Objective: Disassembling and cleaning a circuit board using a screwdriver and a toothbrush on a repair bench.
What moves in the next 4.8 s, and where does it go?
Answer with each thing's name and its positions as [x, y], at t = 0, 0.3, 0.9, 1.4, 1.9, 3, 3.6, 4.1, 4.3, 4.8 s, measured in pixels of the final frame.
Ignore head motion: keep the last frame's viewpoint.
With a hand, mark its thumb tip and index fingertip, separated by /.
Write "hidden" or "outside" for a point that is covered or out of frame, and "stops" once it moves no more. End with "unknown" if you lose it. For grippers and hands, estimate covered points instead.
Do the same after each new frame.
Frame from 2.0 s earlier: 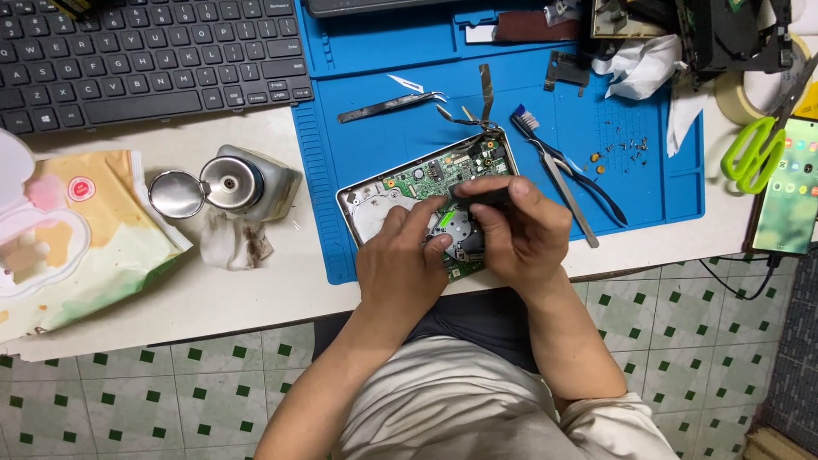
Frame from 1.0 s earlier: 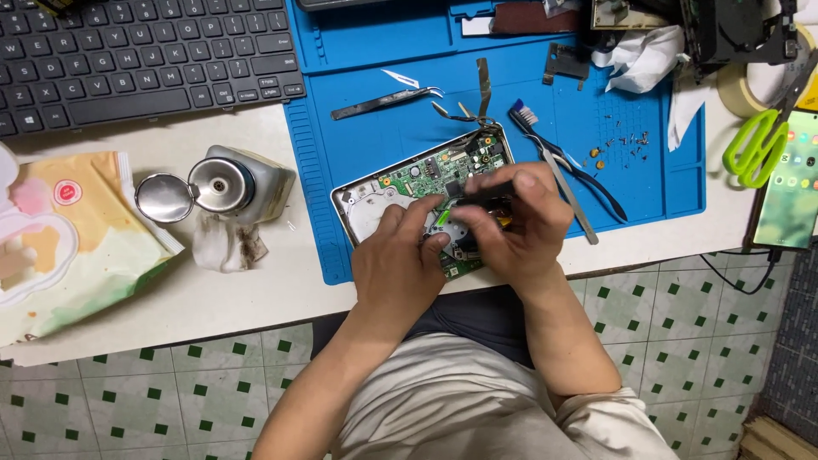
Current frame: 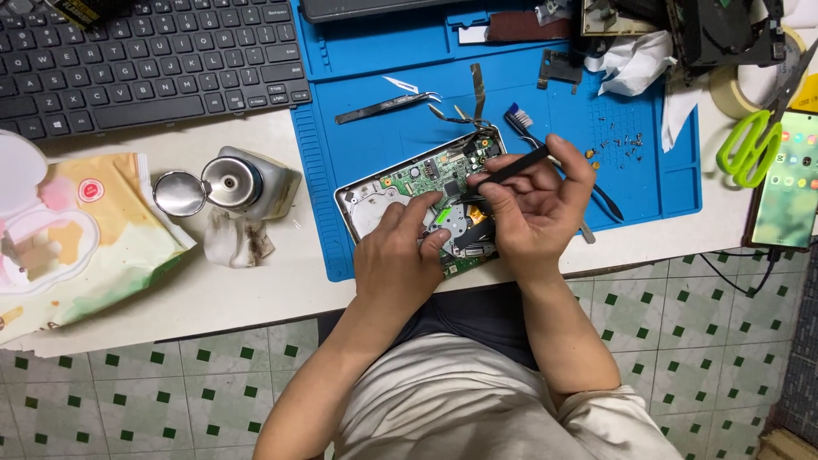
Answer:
open device casing with green circuit board: [431, 208] [432, 207] [435, 207] [437, 209] [439, 214] [439, 214] [440, 215] [447, 213] stops
black precision screwdriver: [511, 170] [510, 153] [501, 148] [499, 147] [568, 159] [480, 207] [488, 212] [542, 220] [551, 216] [557, 214]
left hand: [448, 233]/[441, 194] [445, 216]/[440, 190] [452, 205]/[448, 201] [453, 203]/[452, 202] [425, 199]/[427, 194] [436, 201]/[435, 196] [424, 190]/[428, 188] [395, 141]/[398, 132] [397, 137]/[403, 130] [387, 141]/[394, 116]
right hand: [488, 184]/[555, 142] [483, 170]/[551, 119] [480, 160]/[539, 106] [481, 161]/[535, 101] [548, 172]/[623, 123] [455, 202]/[447, 188] [466, 203]/[457, 191] [519, 210]/[511, 198] [530, 209]/[522, 196] [533, 208]/[528, 193]

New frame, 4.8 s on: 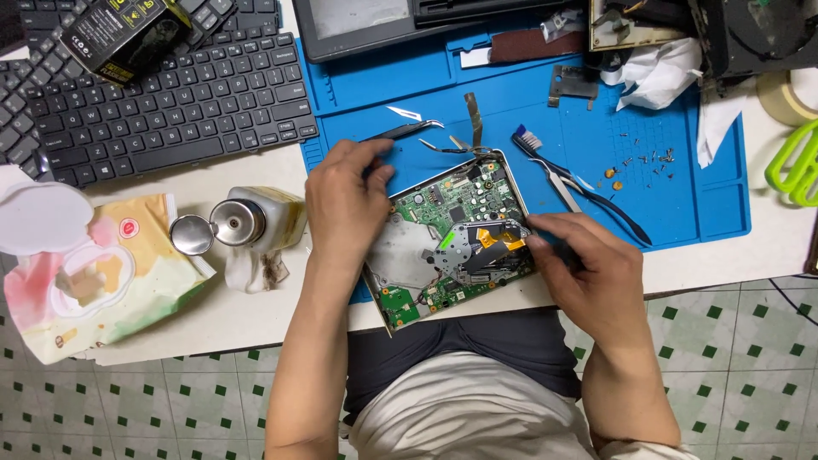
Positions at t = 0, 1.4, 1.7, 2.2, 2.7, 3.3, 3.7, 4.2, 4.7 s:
black precision screwdriver: [557, 244] [522, 258] [539, 271] hidden hidden hidden [509, 320] [497, 312] [471, 297]
black optical drive mechanism: [483, 250] [480, 260] [479, 264] [470, 281] [474, 279] [482, 280] [402, 287] [375, 300] [373, 276]
left hand: [386, 169]/[390, 146] [427, 266]/[431, 257] [414, 265]/[428, 254] [372, 286]/[383, 274] [417, 300]/[386, 268] [473, 308]/[443, 231] [444, 296]/[382, 235] [428, 312]/[347, 276] [376, 274]/[329, 250]
right hand: [531, 237]/[525, 222] [495, 290]/[493, 226] [493, 292]/[497, 234] [478, 307]/[501, 256] [480, 301]/[508, 260] [469, 306]/[501, 279] [459, 326]/[473, 261] [479, 303]/[469, 286] [467, 295]/[456, 282]

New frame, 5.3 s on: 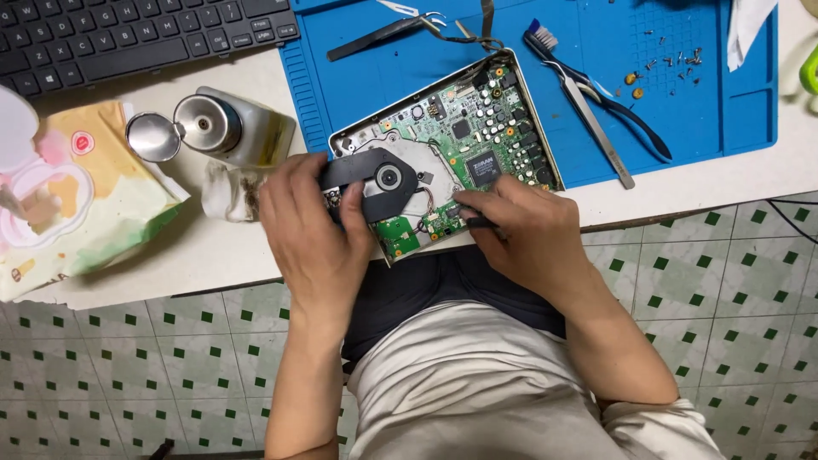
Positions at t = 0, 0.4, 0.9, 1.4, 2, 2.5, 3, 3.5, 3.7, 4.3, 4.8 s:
black precision screwdriver: [479, 220] [480, 230] [478, 233] [471, 238] [470, 236] [470, 237] [479, 236] stops
black optical drive mechanism: [368, 185] [337, 183] [330, 174] [330, 175] [329, 174] [325, 165] [361, 178] [373, 182] [352, 150] outside outside
left hand: [355, 182]/[323, 159] [428, 206]/[436, 202] [420, 196]/[433, 199] [420, 201]/[442, 199] [431, 196]/[437, 199] [390, 194]/[437, 178] [349, 191]/[302, 172] [344, 194]/[324, 177] [318, 184]/[284, 168] outside outside
right hand: [467, 212]/[459, 199] [471, 209]/[457, 192] [473, 208]/[457, 196] [503, 219]/[444, 198] [502, 216]/[444, 200] [503, 217]/[446, 203] [481, 219]/[457, 216] [474, 220]/[453, 214] [476, 223]/[452, 213] [498, 225]/[450, 202] [490, 223]/[450, 210]

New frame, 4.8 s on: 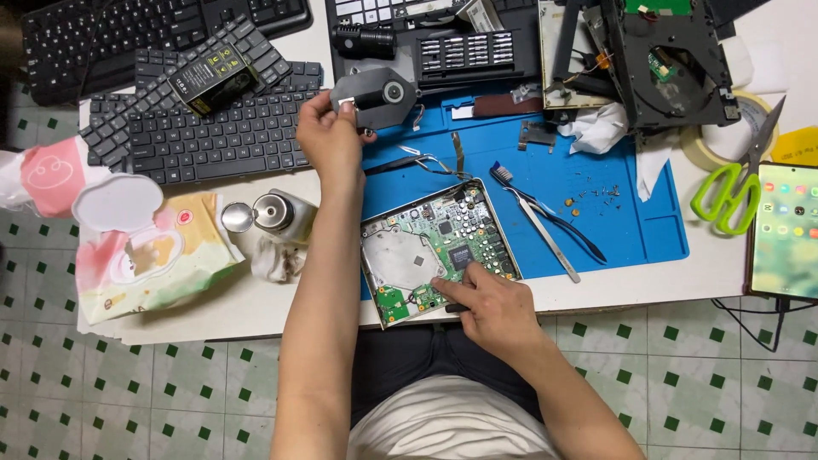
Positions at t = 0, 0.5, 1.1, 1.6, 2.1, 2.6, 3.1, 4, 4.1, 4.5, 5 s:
open device casing with green circuit board: [438, 252] [438, 250] [429, 244] [425, 239] [425, 244] [426, 241] [425, 241] [423, 245] stops
black precision screwdriver: [456, 308] [457, 308] [479, 319] [520, 289] [517, 301] [516, 299] [520, 299] [520, 297] stops
black optical drive mechanism: [373, 98] [386, 136] stops
left hand: [342, 104]/[331, 96] [368, 142]/[342, 130] [374, 271]/[370, 251] [374, 257]/[376, 247] [433, 247]/[422, 225] [410, 228]/[413, 234] [409, 226]/[409, 236] [401, 251]/[413, 252] [381, 252]/[399, 256] [359, 268]/[381, 253] [396, 287]/[395, 258]
right hand: [465, 300]/[434, 287] [456, 291]/[436, 287] [476, 308]/[461, 291] [510, 270]/[507, 247] [507, 280]/[506, 262] stops

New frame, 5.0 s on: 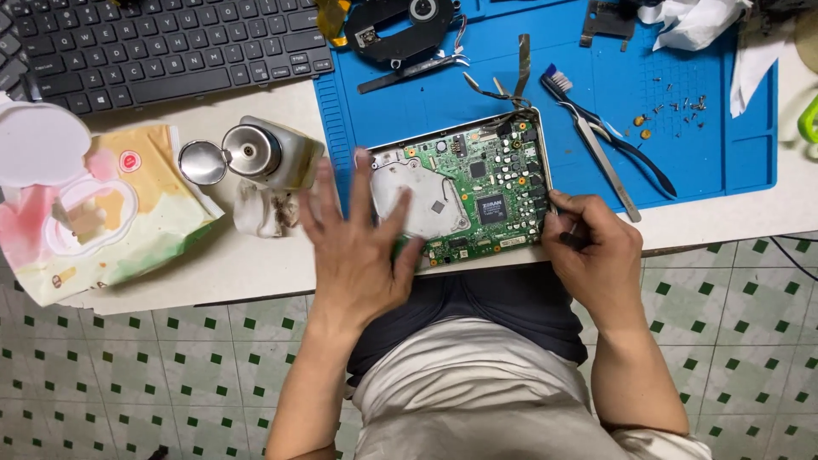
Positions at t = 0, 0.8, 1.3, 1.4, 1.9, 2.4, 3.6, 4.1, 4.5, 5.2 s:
open device casing with green circuit board: [455, 194] [455, 195] [460, 199] [458, 196] [456, 193] [467, 212] [569, 180] [569, 154] [574, 148] [592, 166]
black precision screwdriver: [574, 239] [575, 235] [691, 114] [679, 117] [676, 114] [693, 143] stops
blue and white toothbrush: [608, 132] [608, 132] [608, 132] [608, 132] [646, 100] [604, 126] [568, 241] [628, 222] [595, 257] [602, 195]
long silver tweezers: [607, 165] [607, 165] [607, 165] [607, 165] [607, 165] [590, 145] hidden hidden hidden hidden
left hand: [422, 242]/[417, 203] [360, 257]/[377, 246] [374, 245]/[366, 231] [384, 239]/[362, 224] [378, 220]/[363, 227] [404, 246]/[408, 217] [521, 267]/[503, 226] [509, 249]/[486, 216] [509, 253]/[482, 217] [535, 257]/[512, 218]
right hand: [552, 219]/[554, 207] [554, 218]/[555, 194] [701, 162]/[726, 93] [704, 148]/[719, 93] [679, 143]/[684, 142] [604, 175]/[623, 174] [617, 291]/[607, 270] [659, 282]/[650, 270] [654, 283]/[651, 280] [644, 246]/[636, 235]

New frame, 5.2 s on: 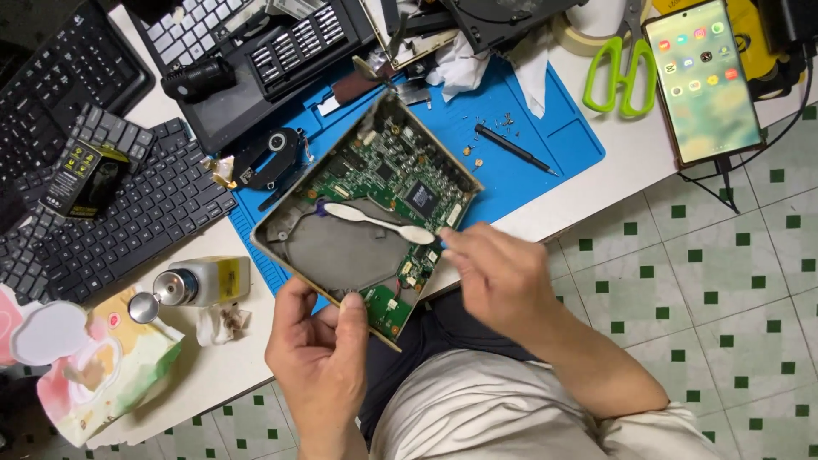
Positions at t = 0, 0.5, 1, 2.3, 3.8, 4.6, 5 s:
open device casing with green circuit board: [368, 217] [361, 218] [343, 216] [359, 221] [336, 274] [329, 245] [337, 237]
blue and white toothbrush: [401, 230] [417, 249] [422, 282] [406, 265] [425, 207] [375, 223] [375, 223]
left hand: [356, 296]/[333, 273] [342, 301]/[316, 275] [328, 303]/[297, 278] [341, 308]/[314, 284] [293, 327]/[283, 303] [290, 304]/[283, 278] [294, 295]/[278, 280]
right hand: [447, 256]/[438, 250] [466, 269]/[460, 260] [480, 278]/[473, 280] [455, 273]/[452, 274] [463, 227]/[467, 219] [320, 315]/[319, 316] [321, 296]/[317, 297]

